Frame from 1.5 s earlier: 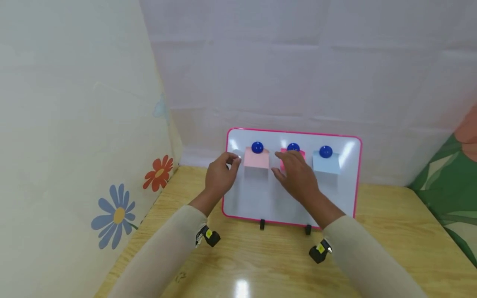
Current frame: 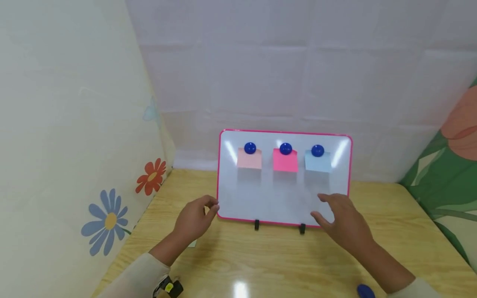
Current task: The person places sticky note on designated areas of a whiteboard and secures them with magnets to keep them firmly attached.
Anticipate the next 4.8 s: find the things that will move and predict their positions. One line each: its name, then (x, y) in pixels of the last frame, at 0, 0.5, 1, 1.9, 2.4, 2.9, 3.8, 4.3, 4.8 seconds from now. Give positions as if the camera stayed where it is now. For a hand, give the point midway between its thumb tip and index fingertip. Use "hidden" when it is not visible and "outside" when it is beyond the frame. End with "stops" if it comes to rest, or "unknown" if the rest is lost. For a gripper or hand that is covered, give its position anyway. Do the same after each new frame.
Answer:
light green sticky note: (192, 244) (192, 244) (192, 244) (192, 244) (189, 235) (190, 240) (211, 230) (246, 233) (265, 233)
round blue magnet: (365, 291) (365, 291) (365, 291) (365, 291) (365, 290) (365, 291) (364, 283) (360, 261) (360, 249)
left hand: (211, 206) (190, 214) (179, 221) (173, 224) (171, 227) (173, 227) (191, 223) (226, 221) (246, 219)
right hand: (308, 206) (320, 222) (329, 240) (340, 279) (349, 296) outside (351, 290) (346, 265) (347, 252)

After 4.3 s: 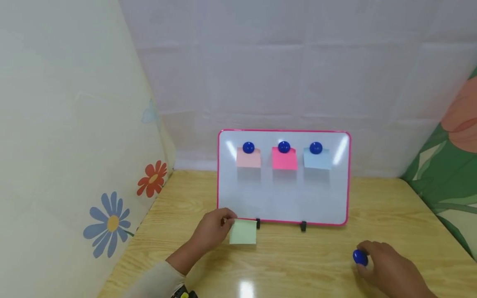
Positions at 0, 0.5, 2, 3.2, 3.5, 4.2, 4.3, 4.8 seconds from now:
light green sticky note: (243, 232) (263, 231) (301, 218) (312, 205) stops
round blue magnet: (360, 257) (359, 246) (344, 221) (332, 205) (328, 201) (321, 195) stops
left hand: (226, 221) (246, 218) (282, 207) (293, 195) stops
right hand: (347, 262) (348, 248) (333, 223) (323, 207) (319, 204) (313, 197) (312, 197) (309, 194)

